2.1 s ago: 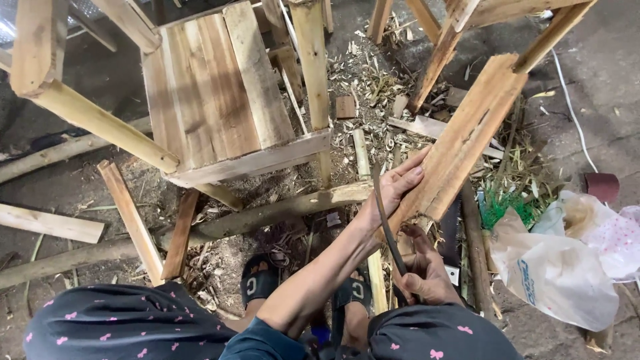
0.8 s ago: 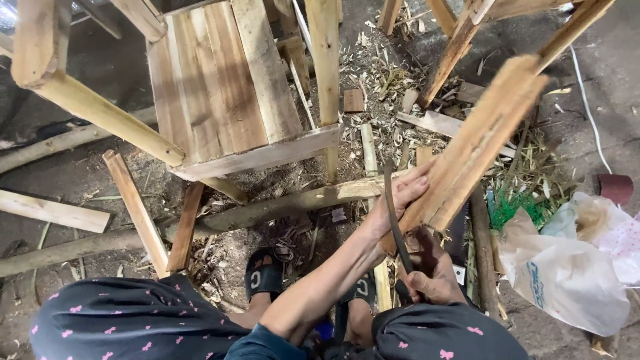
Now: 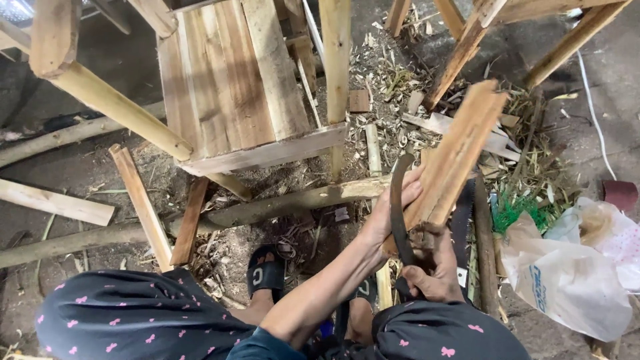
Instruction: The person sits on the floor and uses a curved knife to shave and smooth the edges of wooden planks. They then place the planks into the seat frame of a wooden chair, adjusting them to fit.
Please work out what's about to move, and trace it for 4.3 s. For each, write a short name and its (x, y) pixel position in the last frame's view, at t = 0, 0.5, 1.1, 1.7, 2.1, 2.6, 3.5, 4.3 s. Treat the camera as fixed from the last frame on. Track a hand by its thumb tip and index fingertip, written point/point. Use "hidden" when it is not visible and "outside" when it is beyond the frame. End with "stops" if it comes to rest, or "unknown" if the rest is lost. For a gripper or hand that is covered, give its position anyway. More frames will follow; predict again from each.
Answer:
notched reddish wooden plank: (456, 162) (431, 175) (437, 138) (447, 136) (385, 242) (380, 285) (371, 260) (371, 255)
curved dark knife: (399, 228) (412, 230) (464, 225) (564, 238) (546, 231) (439, 218) (417, 229) (413, 227)
left hand: (422, 188)/(425, 169) (412, 184)/(416, 172) (409, 171)/(412, 146) (476, 198)/(471, 165) (451, 244)/(453, 230) (418, 252)/(431, 228) (400, 231)/(414, 217) (397, 229)/(410, 213)
right hand: (407, 270)/(422, 224) (415, 264)/(421, 228) (467, 277)/(462, 228) (568, 289)/(537, 219) (552, 271)/(517, 211) (442, 257)/(457, 202) (416, 267)/(453, 198) (417, 268)/(446, 206)

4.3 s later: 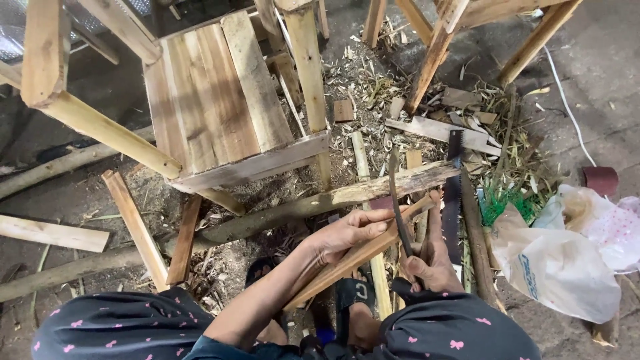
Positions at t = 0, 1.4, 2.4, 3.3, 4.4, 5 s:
notched reddish wooden plank: (362, 252) (351, 254) (296, 268) (286, 162) (291, 80) (292, 73)
curved dark knife: (400, 222) (396, 219) (419, 192) (422, 206) stops
left hand: (386, 225)/(398, 209) (380, 230)/(394, 205) (308, 215)/(317, 201) (233, 124)/(230, 115) (258, 72)/(274, 72) (276, 75)/(268, 59)
right hand: (406, 261)/(430, 200) (402, 248)/(423, 198) (417, 215)/(434, 192) (341, 252)/(325, 242) (363, 202)/(352, 193) (356, 201)/(349, 191)

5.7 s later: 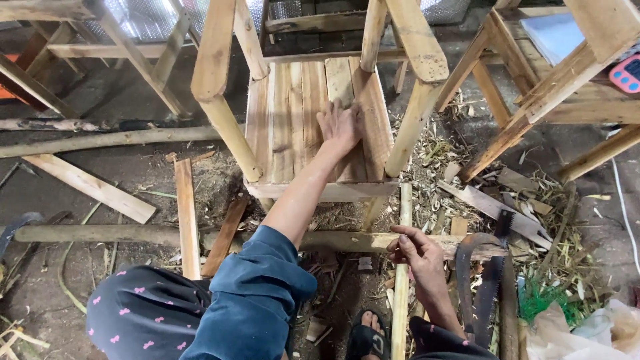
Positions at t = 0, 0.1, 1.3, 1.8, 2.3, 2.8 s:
notched reddish wooden plank: (372, 120) (373, 120) (375, 131) stops
left hand: (350, 113)/(350, 105) (362, 112)/(358, 103) (359, 103)/(352, 87) (358, 102)/(350, 86) (361, 105)/(347, 87) (360, 107)/(350, 91)
right hand: (401, 240)/(393, 229) (399, 238)/(391, 228) (388, 202)/(403, 178) (396, 192)/(398, 164) (394, 198)/(399, 170) (381, 199)/(391, 170)

